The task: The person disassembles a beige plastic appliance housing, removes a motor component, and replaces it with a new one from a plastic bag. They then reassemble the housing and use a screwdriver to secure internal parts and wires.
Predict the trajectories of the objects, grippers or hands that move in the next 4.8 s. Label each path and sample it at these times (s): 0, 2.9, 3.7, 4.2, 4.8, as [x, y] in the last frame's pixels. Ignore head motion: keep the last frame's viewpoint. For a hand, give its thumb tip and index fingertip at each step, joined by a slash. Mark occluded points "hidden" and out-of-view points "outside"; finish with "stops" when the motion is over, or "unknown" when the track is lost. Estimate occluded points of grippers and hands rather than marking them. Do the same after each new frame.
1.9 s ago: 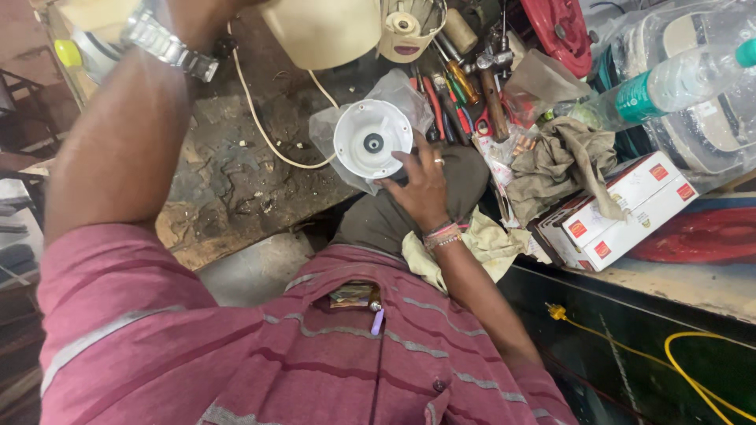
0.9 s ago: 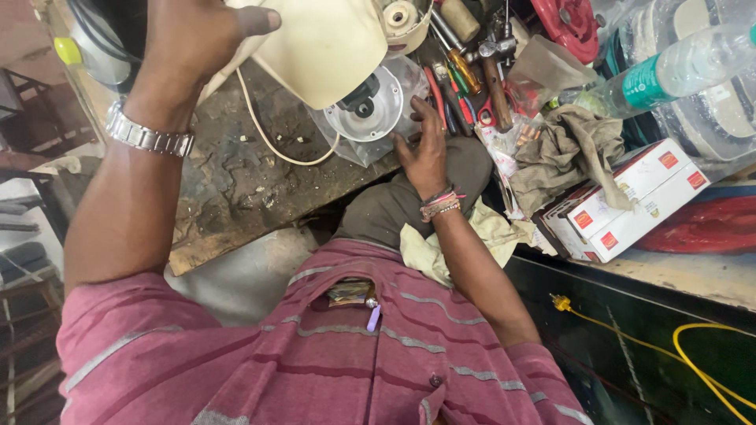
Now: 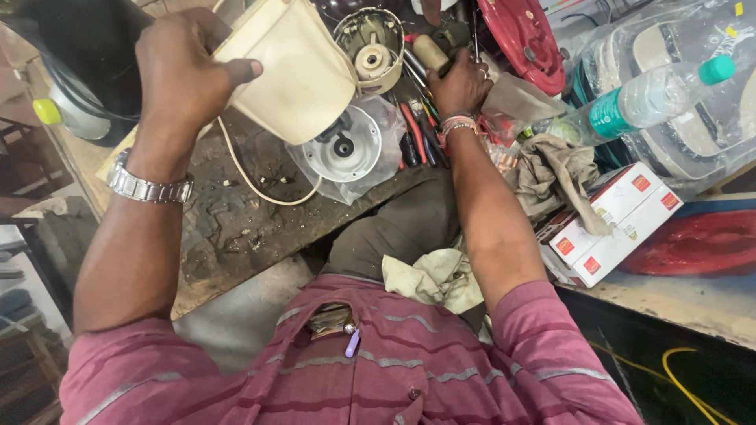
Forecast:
beige plastic appliance housing with wiring: [283, 73] [293, 123] [222, 148] [251, 151] [249, 168]
small beige oil bottle with red cap: [432, 56] [432, 161] [469, 160] [483, 123] [445, 64]
left hand: [253, 70]/[224, 53] [279, 104]/[265, 81] [316, 157]/[305, 170] [322, 184]/[312, 186] [323, 233]/[328, 215]
right hand: [432, 75]/[457, 60] [443, 169]/[460, 152] [483, 172]/[499, 157] [479, 147]/[504, 129] [435, 68]/[469, 42]

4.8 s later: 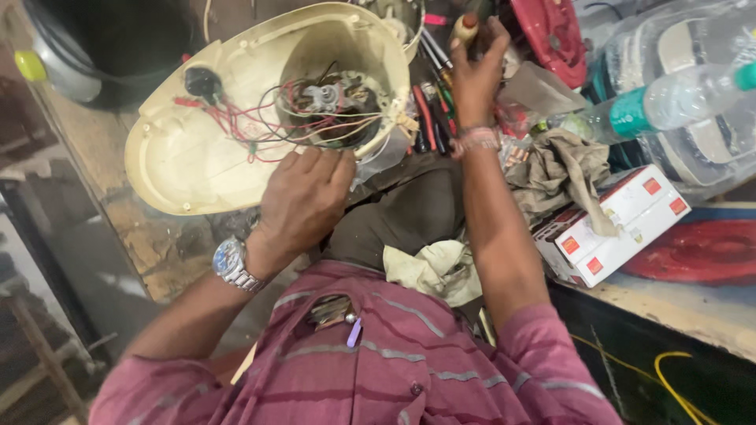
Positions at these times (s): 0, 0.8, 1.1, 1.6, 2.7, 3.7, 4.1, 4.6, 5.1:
beige plastic appliance housing with wiring: [272, 106] [287, 137] [285, 130] [293, 149] [277, 135] [293, 151] [293, 153] [286, 146] [303, 153]
left hand: [341, 182]/[347, 163] [341, 118]/[355, 76] [334, 122]/[354, 84] [346, 108]/[348, 71] [341, 82]/[332, 64] [347, 100]/[368, 66] [352, 101]/[362, 62] [354, 105]/[369, 67] [357, 109]/[367, 75]
right hand: [456, 35]/[493, 9] [409, 60]/[396, 32] [405, 56]/[391, 33] [420, 100]/[407, 102] [422, 70]/[410, 73] [444, 99]/[436, 91] [357, 164]/[387, 116] [357, 162]/[382, 113] [363, 159]/[391, 111]

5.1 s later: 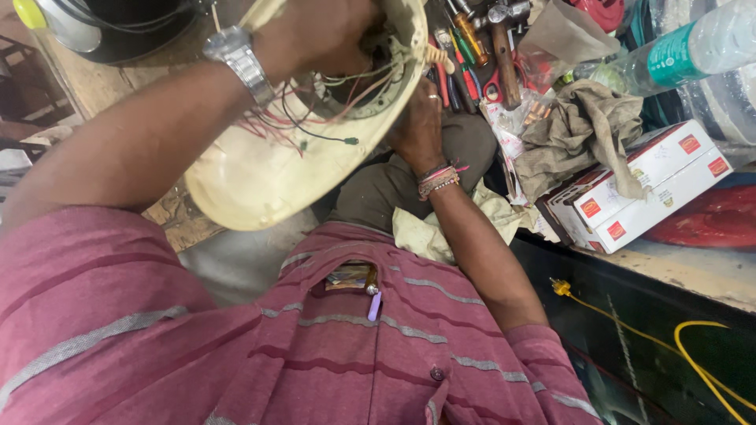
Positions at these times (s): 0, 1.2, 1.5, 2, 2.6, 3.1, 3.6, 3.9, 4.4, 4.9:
beige plastic appliance housing with wiring: [312, 116] [301, 119] [311, 101] [297, 73] [297, 73] [297, 73] [269, 110] [246, 99] [252, 89] [267, 94]
pale cream cloth rag: [455, 230] [455, 230] [474, 216] [508, 102] [513, 186] [446, 232] stops
left hand: [368, 65]/[378, 26] [348, 59]/[362, 20] [360, 46]/outside [406, 140]/[417, 47] [387, 237]/[398, 208] [199, 130]/[204, 111] [196, 174]/[209, 139] [126, 113]/[150, 91] [84, 73]/[120, 59] [139, 107]/[162, 84]
right hand: [375, 123]/[404, 68] [413, 127]/[418, 104] [442, 267]/[439, 235] [462, 221]/[509, 153] [489, 248]/[499, 209] [450, 72]/[467, 10] [419, 30]/outside [436, 15]/[451, 26] unknown

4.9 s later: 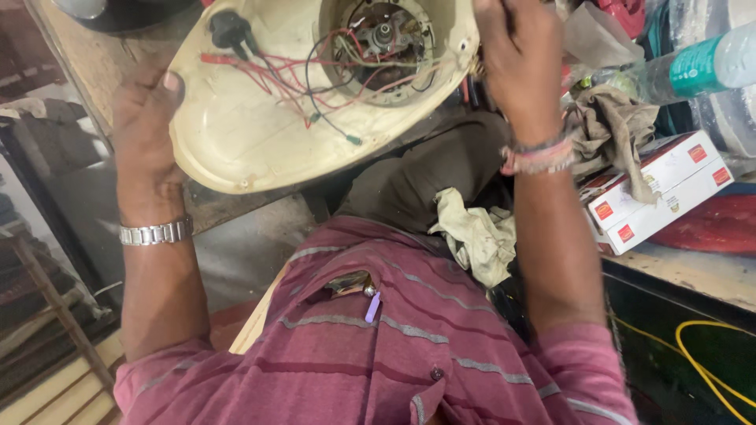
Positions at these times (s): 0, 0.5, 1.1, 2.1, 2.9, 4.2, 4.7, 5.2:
left hand: [171, 78]/[193, 54] [167, 100]/[181, 61] [155, 81]/[177, 60] [150, 76]/[185, 56] [153, 74]/[181, 54] [158, 82]/[186, 68] [157, 82]/[184, 65] [165, 87]/[183, 63]
right hand: [491, 5]/[494, 10] [438, 108]/[445, 94] [398, 111]/[415, 75] [418, 94]/[429, 67] [379, 108]/[406, 72] [399, 115]/[417, 79] [415, 110]/[414, 90] [423, 105]/[431, 79]

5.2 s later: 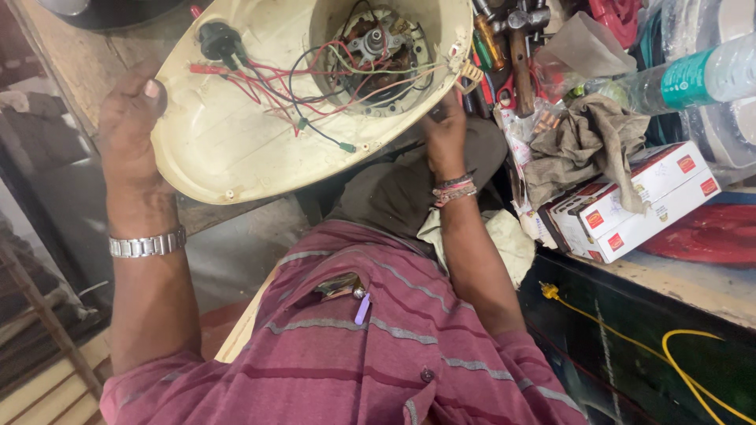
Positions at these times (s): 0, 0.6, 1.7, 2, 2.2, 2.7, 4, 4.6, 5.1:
beige plastic appliance housing with wiring: [311, 86] [318, 88] [315, 96] [315, 97] [318, 104] [322, 105] [320, 98] [318, 98] [313, 99]
left hand: [149, 86]/[170, 61] [166, 87]/[188, 71] [164, 91]/[190, 74] [173, 105]/[193, 78] [185, 123]/[201, 89] [191, 109]/[215, 104] [204, 91]/[211, 62] stops
right hand: [416, 110]/[425, 84] [444, 114]/[450, 103] [453, 14]/outside outside/[459, 1] outside/[458, 2] outside outside [365, 25]/outside [386, 1]/outside

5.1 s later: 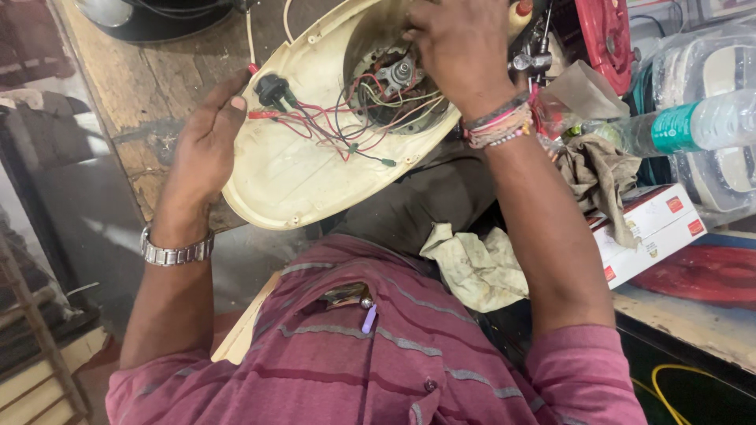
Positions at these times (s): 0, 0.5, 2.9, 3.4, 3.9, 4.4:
beige plastic appliance housing with wiring: [340, 116] [341, 116] hidden [323, 92] [327, 99] [330, 107]
right hand: [413, 35]/[413, 26] [445, 20]/outside unknown

